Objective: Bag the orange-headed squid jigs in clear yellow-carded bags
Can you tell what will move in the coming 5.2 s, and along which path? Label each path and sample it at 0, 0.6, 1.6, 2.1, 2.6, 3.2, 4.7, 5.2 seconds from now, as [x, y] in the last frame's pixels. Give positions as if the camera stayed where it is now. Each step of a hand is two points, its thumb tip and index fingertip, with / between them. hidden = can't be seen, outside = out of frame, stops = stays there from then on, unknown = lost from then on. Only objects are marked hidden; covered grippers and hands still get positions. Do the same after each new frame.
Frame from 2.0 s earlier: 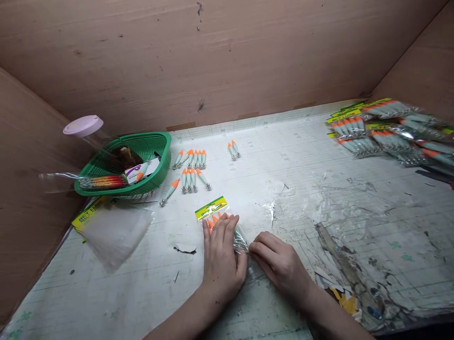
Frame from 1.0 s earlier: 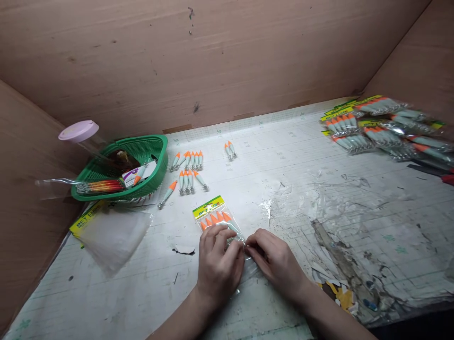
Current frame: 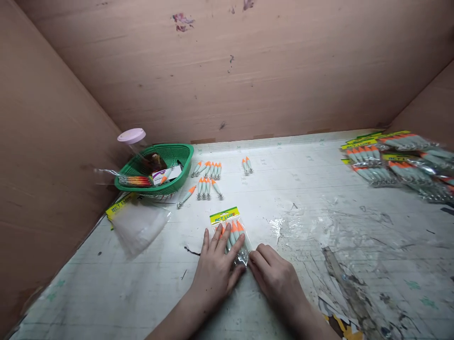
clear yellow-carded bag of squid jigs: [230, 236] [231, 232] [230, 243] [235, 251] [226, 253] [236, 267] [231, 274] [397, 147]
left hand: [234, 261]/[244, 237] [230, 260]/[242, 234] [227, 301]/[233, 307] [229, 306]/[235, 320] [228, 316]/[237, 321] [214, 338]/[226, 338] [224, 294]/[221, 315] unknown
right hand: [255, 259]/[252, 269] [248, 258]/[251, 269] [245, 303]/[240, 306] [332, 240]/[327, 243] [261, 273]/[257, 278] [278, 339]/[258, 330] [246, 291]/[254, 289] [415, 158]/[429, 157]

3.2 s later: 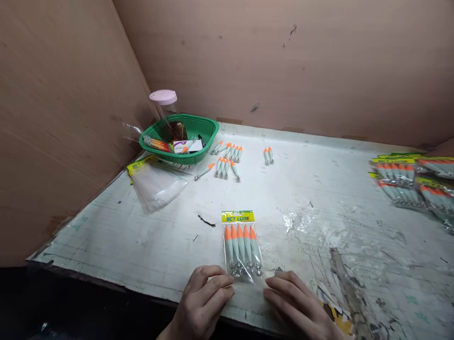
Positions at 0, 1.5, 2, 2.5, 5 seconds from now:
clear yellow-carded bag of squid jigs: [241, 245] [232, 249] [433, 170] [396, 170] [396, 170]
orange-headed squid jig: [235, 170] [235, 170] [235, 170] [235, 170] [255, 220]
left hand: [223, 293]/[234, 296] [233, 262]/[227, 278] unknown
right hand: [280, 308]/[264, 297] [255, 264]/[261, 265] outside [332, 219]/[335, 212] [270, 248]/[261, 235]

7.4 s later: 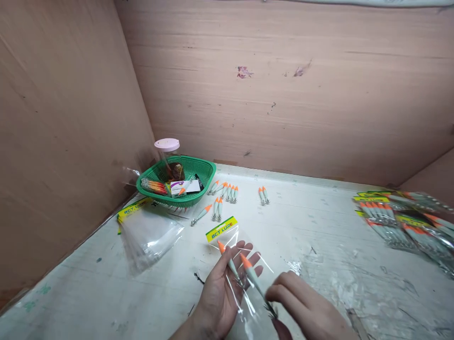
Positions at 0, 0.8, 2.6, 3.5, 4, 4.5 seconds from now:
clear yellow-carded bag: [236, 263] [223, 253] [229, 260] [232, 260] [229, 256] [233, 260]
orange-headed squid jig: [254, 278] [234, 252] [232, 256] [233, 258] [231, 261] [234, 263]
orange-headed squid jig: [220, 209] [220, 209] hidden [238, 253] [237, 256] [239, 258]
orange-headed squid jig: [215, 209] [215, 209] [215, 209] [215, 209] [237, 212] [257, 269]
right hand: [276, 296]/[263, 298] [259, 276]/[247, 267] unknown

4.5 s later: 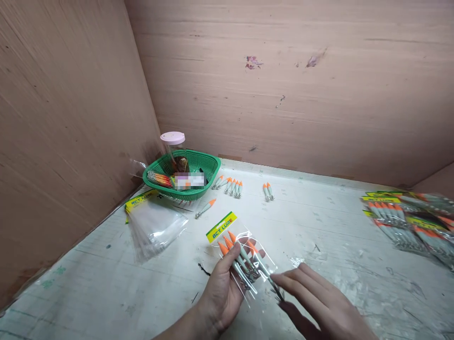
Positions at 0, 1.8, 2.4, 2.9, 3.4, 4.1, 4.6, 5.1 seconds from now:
clear yellow-carded bag: [236, 253] [238, 254] [241, 256] [246, 257] [247, 259] [246, 261] [262, 269] [262, 268]
orange-headed squid jig: [231, 261] [231, 261] [234, 263] [236, 266] [238, 271] [237, 272] hidden hidden
orange-headed squid jig: [237, 256] [238, 257] [240, 260] [243, 262] [244, 266] [244, 268] hidden hidden
orange-headed squid jig: [243, 251] [244, 253] [249, 255] [252, 258] [254, 261] [252, 264] hidden hidden
orange-headed squid jig: [260, 263] [249, 248] [252, 250] [257, 254] [259, 259] [257, 262] hidden hidden
orange-headed squid jig: [206, 208] [279, 277] [267, 260] [268, 259] [267, 262] [265, 267] hidden hidden
left hand: [239, 242]/[244, 238] [246, 249]/[248, 244] [249, 251]/[249, 241] [254, 256]/[256, 250] [259, 260]/[257, 256] [264, 266]/[260, 263] [263, 283]/[243, 231] [272, 300]/[279, 264]
right hand: [288, 300]/[273, 291] [302, 320]/[288, 301] [301, 299]/[287, 293] [302, 292]/[291, 292] [296, 300]/[286, 287] [297, 308]/[287, 295] [294, 314]/[290, 323] [295, 311]/[287, 310]

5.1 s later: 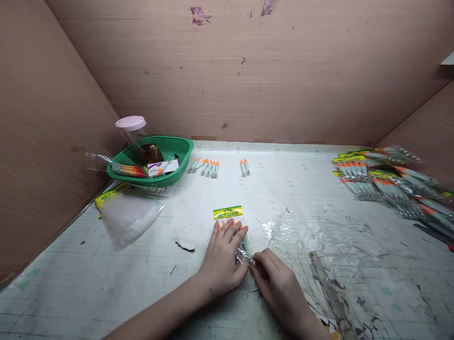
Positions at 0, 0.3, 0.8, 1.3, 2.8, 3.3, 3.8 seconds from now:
clear yellow-carded bag: [232, 236] [235, 234] [233, 231] [222, 231] [206, 248] [205, 250] [218, 264]
left hand: [241, 260]/[249, 230] [240, 261]/[249, 227] [237, 263]/[243, 231] [224, 276]/[217, 240] [222, 277]/[213, 253] [224, 285]/[229, 287] [217, 309]/[223, 320]
right hand: [258, 265]/[251, 266] [257, 264]/[248, 261] [252, 260]/[252, 273] [257, 273]/[252, 280] [291, 253]/[287, 262] [255, 282]/[240, 278] [263, 301]/[261, 311]

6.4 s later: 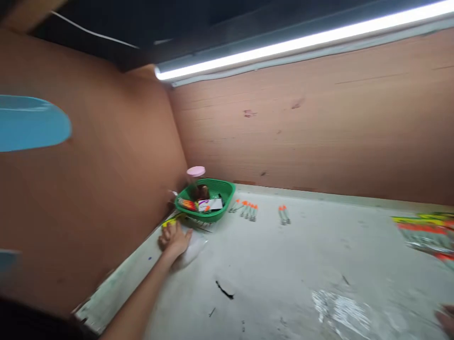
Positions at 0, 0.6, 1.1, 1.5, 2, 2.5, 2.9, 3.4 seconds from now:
clear yellow-carded bag: [184, 243] [178, 239] [183, 237] [262, 271] [257, 270] [254, 273] [262, 270] [264, 272]
orange-headed squid jig: [286, 214] [286, 214] [286, 214] [288, 211] [302, 228] [286, 250] [267, 279] [258, 277]
left hand: [187, 228]/[179, 222] [163, 228]/[161, 229] [183, 238]/[185, 235] [264, 268]/[255, 261] [260, 271]/[259, 271] [261, 271]/[263, 274] [263, 271]/[273, 273] [262, 272]/[271, 269]

